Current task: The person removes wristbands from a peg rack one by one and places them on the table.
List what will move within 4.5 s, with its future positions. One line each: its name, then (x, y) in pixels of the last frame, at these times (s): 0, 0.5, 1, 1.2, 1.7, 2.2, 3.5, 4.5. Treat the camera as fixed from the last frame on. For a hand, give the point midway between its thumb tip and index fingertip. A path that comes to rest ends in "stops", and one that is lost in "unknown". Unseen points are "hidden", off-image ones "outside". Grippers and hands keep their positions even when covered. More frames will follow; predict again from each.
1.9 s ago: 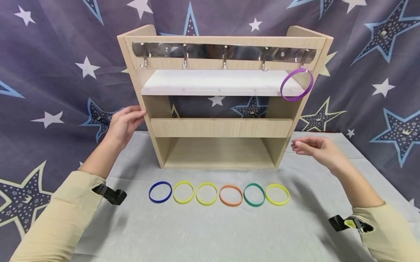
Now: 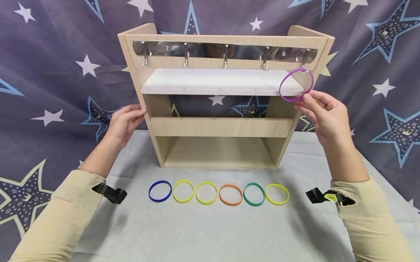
purple wristband: (297, 85) (298, 84) (303, 78) (305, 79) (301, 97) (294, 119) (291, 163) (300, 191)
right hand: (299, 96) (301, 90) (306, 82) (308, 83) (306, 98) (299, 115) (292, 156) (299, 182)

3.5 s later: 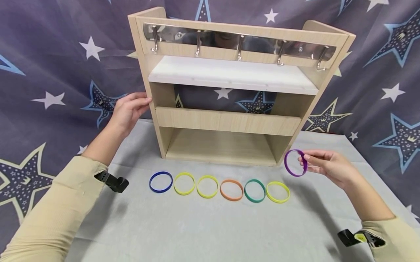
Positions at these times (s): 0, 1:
purple wristband: (295, 163) (301, 191)
right hand: (298, 157) (301, 182)

